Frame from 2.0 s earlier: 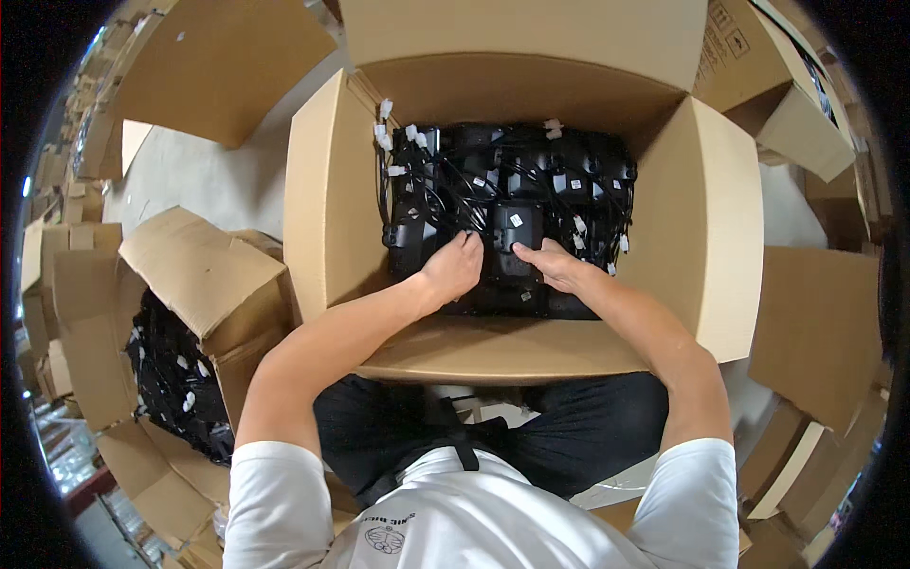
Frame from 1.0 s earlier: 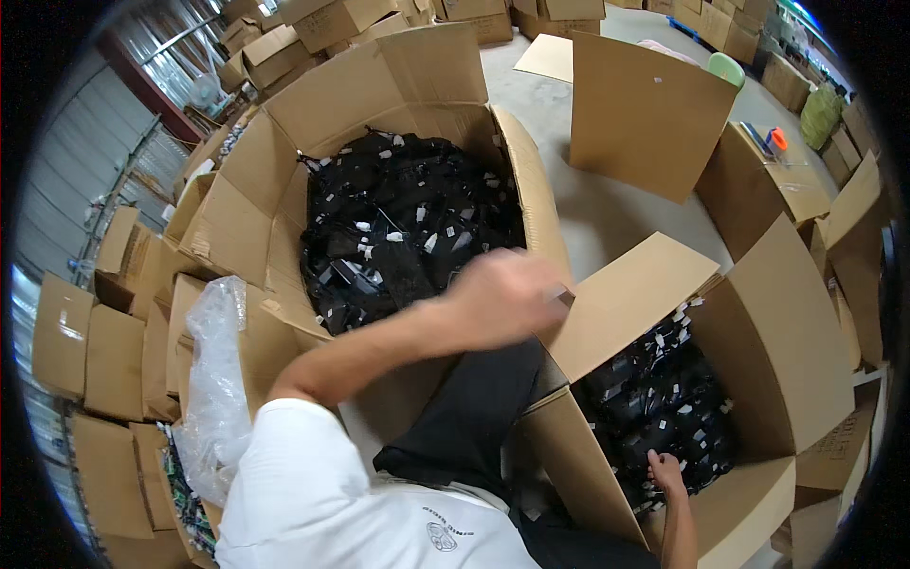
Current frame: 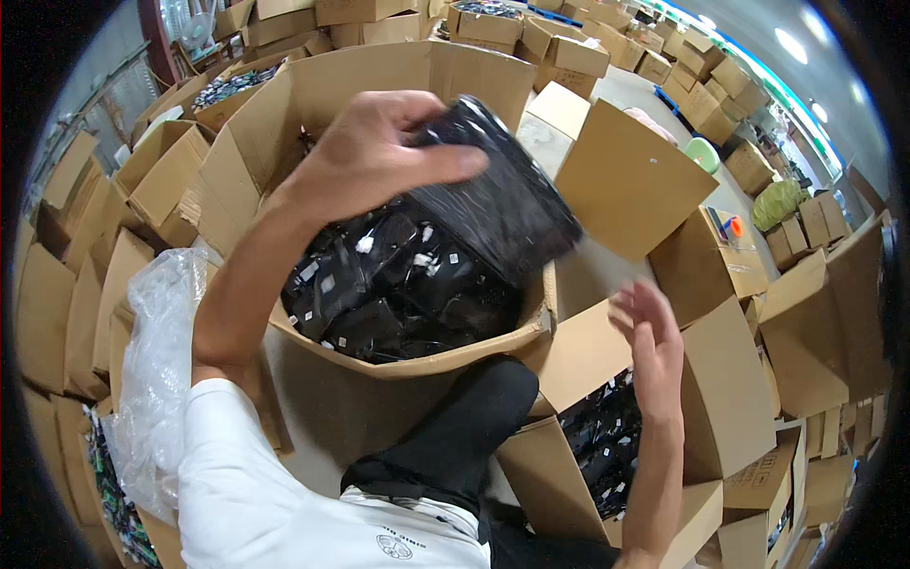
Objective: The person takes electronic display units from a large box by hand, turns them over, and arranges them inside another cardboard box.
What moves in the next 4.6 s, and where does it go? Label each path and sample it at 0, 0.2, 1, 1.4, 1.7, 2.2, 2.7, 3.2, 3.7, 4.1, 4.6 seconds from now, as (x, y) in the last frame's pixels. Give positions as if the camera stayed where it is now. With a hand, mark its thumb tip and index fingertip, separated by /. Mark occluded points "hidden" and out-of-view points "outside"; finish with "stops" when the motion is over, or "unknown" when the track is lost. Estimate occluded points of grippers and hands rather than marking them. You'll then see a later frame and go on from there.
black display unit: (498, 192) (558, 281) (610, 379) (620, 401) (614, 408) (637, 429) (662, 454) hidden hidden hidden hidden
black display unit: hidden (423, 365) (582, 403) (575, 437) (563, 451) (587, 448) (628, 440) (628, 461) (612, 442) (679, 480) (609, 510)
left hand: (472, 163)/(459, 150) (570, 251)/(552, 218) (796, 400)/(783, 356) (591, 435)/(634, 377) (576, 449)/(608, 395) (606, 409)/(600, 386) (599, 430)/(598, 416) (589, 425)/(601, 424) (568, 417)/(584, 420) (672, 393)/(673, 405) (629, 456)/(623, 469)
right hand: (631, 326)/(631, 288) (573, 331)/(572, 285) (584, 393)/(569, 372) (594, 437)/(590, 424) (601, 442)/(591, 435) (634, 451)/(626, 438) (626, 475)/(621, 445) (661, 472)/(668, 463) (620, 456)/(635, 451) (684, 488)/(678, 477) (618, 506)/(611, 506)

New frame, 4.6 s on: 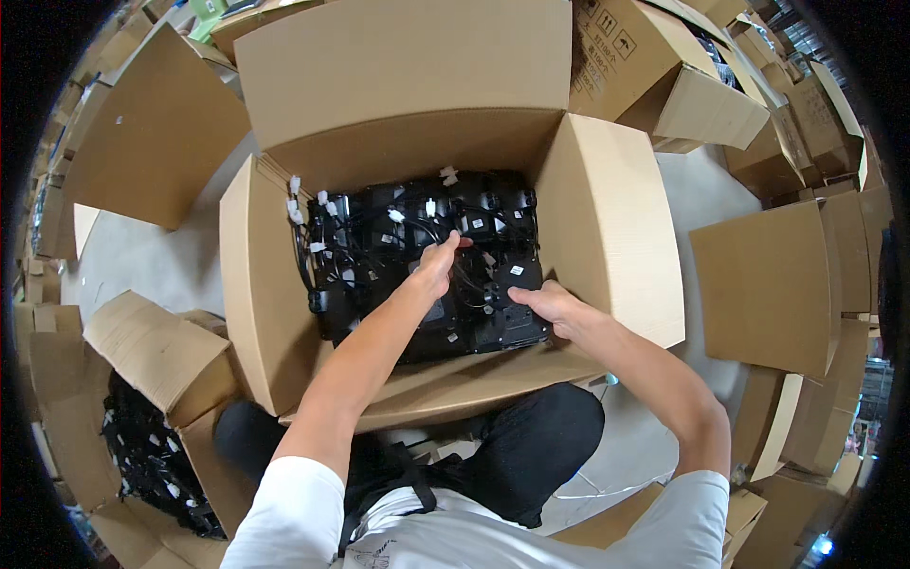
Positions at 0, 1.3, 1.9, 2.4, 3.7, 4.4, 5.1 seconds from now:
black display unit: hidden hidden (235, 489) (197, 505) (148, 544) (195, 493) (255, 489)
black display unit: hidden hidden hidden hidden (176, 386) (196, 456) (227, 453)
left hand: (455, 229)/(471, 243) (155, 501)/(155, 490) (244, 500)/(223, 482) (207, 514)/(193, 504) (155, 563)/(131, 526) (218, 521)/(161, 504) (184, 474)/(190, 462)
right hand: (509, 290)/(507, 291) (519, 238)/(525, 225) (451, 281)/(446, 260) (373, 343)/(367, 318) (180, 374)/(174, 339) (238, 521)/(185, 423) (272, 447)/(278, 421)

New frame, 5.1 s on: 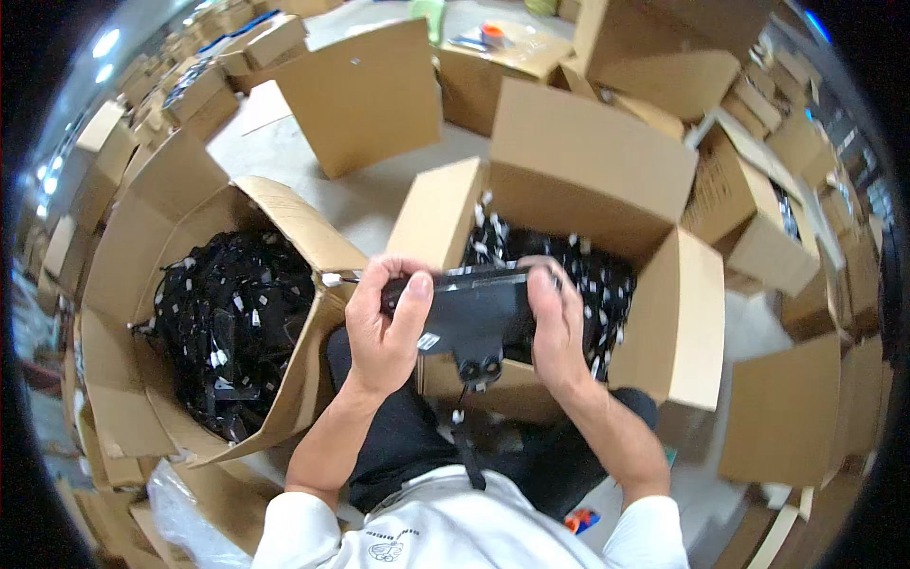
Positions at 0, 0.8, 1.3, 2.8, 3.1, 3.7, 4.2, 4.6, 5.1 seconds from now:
black display unit: (466, 313) (664, 245) (605, 352) (617, 344) hidden hidden hidden hidden hidden
black display unit: hidden hidden hidden hidden hidden hidden (211, 270) (353, 253) (474, 238)
left hand: (417, 269)/(421, 269) (575, 283)/(584, 267) (617, 312)/(609, 315) (516, 278)/(523, 265) (524, 289)/(528, 271) (241, 334)/(217, 314) (235, 294)/(210, 250) (298, 300)/(262, 245) (327, 339)/(318, 328)
right hand: (529, 276)/(516, 278) (670, 262)/(666, 258) (603, 351)/(607, 358) (606, 370)/(619, 328) (605, 355)/(619, 321) (593, 349)/(597, 340) (434, 317)/(436, 271) (389, 235)/(387, 228) (514, 244)/(508, 238)

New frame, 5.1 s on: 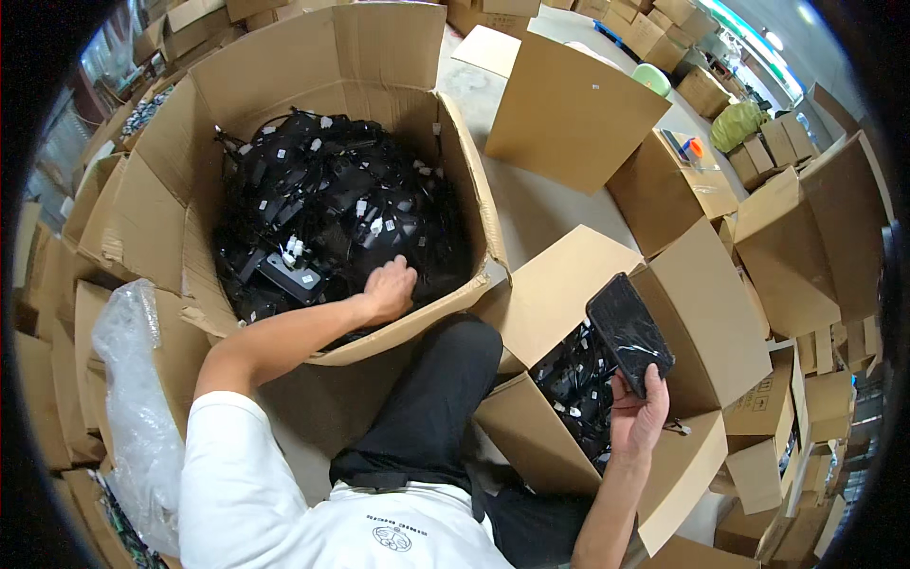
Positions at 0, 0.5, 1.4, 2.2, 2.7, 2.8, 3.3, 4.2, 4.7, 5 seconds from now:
black display unit: (630, 334) (657, 366) (691, 406) hidden hidden hidden hidden hidden hidden hidden
black display unit: hidden (454, 228) (636, 408) (666, 378) (604, 431) (578, 423) hidden hidden hidden hidden
black display unit: hidden hidden hidden hidden hidden hidden hidden hidden (448, 247) (467, 307)
left hand: (406, 295)/(406, 280) (435, 217)/(423, 211) (615, 400)/(622, 380) (651, 317)/(656, 331) (654, 321)/(641, 326) (652, 322)/(641, 329) (648, 301)/(641, 306) (366, 241)/(357, 225) (428, 225)/(422, 220) (471, 264)/(463, 258)
right hand: (657, 364)/(651, 354) (682, 395)/(683, 375) (675, 413)/(709, 387) (668, 406)/(728, 368) (614, 451)/(628, 428) (586, 434)/(597, 425) (527, 410)/(526, 410) (565, 435)/(570, 424) (555, 338)/(587, 285) (515, 343)/(516, 289)

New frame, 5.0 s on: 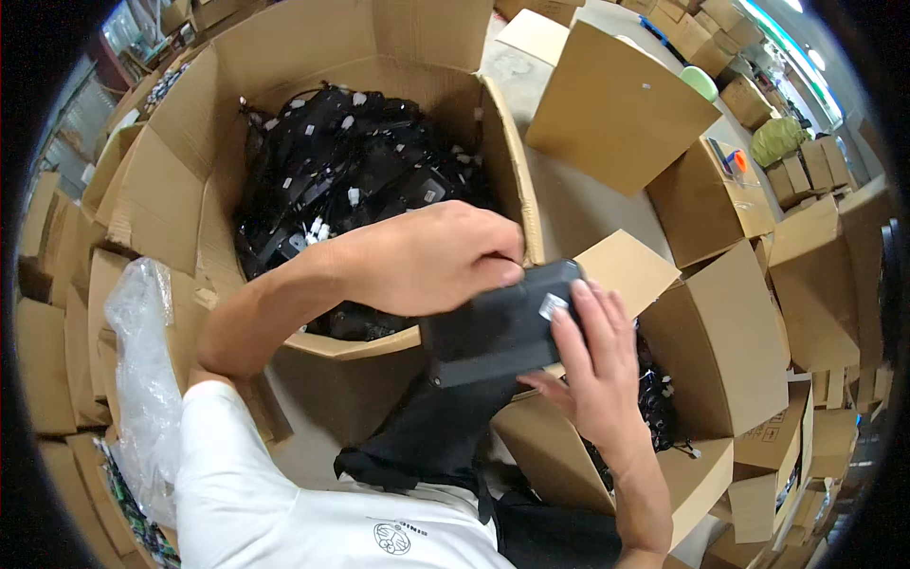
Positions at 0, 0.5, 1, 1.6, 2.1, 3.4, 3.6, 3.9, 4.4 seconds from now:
black display unit: (505, 324) (692, 358) (661, 318) (706, 406) hidden hidden hidden hidden hidden
black display unit: (419, 195) (419, 195) (596, 308) (682, 388) (710, 452) (581, 460) (580, 451) hidden hidden
left hand: (514, 280)/(506, 270) (448, 243)/(432, 240) (570, 271)/(539, 290) (677, 348)/(647, 364) (730, 398)/(717, 380) (662, 370)/(658, 350) (646, 380)/(653, 358) (350, 254)/(354, 233) (318, 222)/(325, 211)
right hand: (549, 364)/(559, 311) (667, 390)/(680, 378) (655, 363)/(649, 350) (706, 447)/(701, 415) (679, 476)/(722, 456) (579, 457)/(578, 459) (580, 463)/(583, 471) (617, 461)/(613, 466) (610, 460)/(614, 453)

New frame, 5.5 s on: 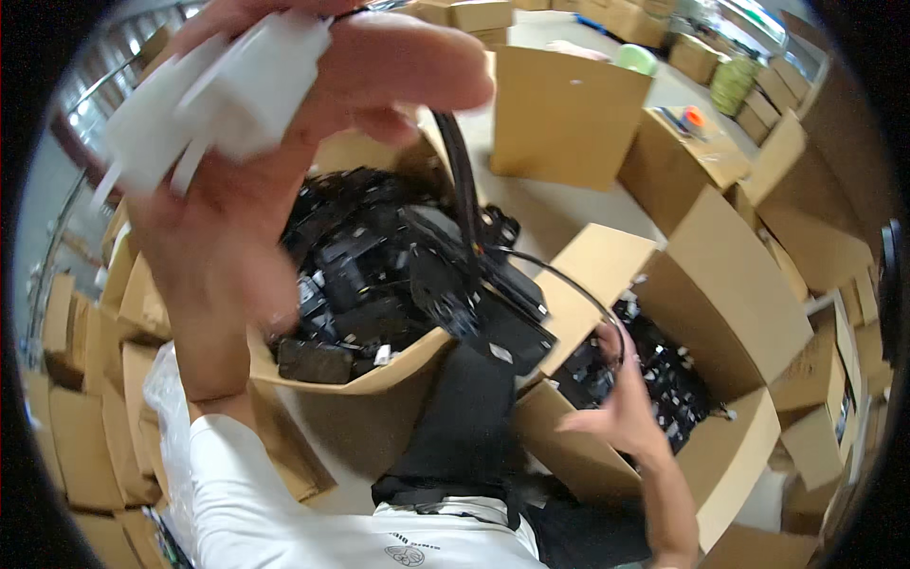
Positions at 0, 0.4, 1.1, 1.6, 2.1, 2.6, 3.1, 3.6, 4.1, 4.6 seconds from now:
black display unit: (476, 306) (642, 389) (622, 400) (660, 411) (659, 472) (636, 485) (631, 476) hidden hidden hidden
right hand: (560, 425)/(613, 326) (608, 365)/(650, 316) (662, 417)/(656, 403) (691, 450)/(702, 429) (672, 482)/(682, 463) (638, 488)/(645, 488) (643, 476)/(657, 471) (675, 423)/(698, 424) (640, 331)/(659, 317) (678, 404)/(685, 401)

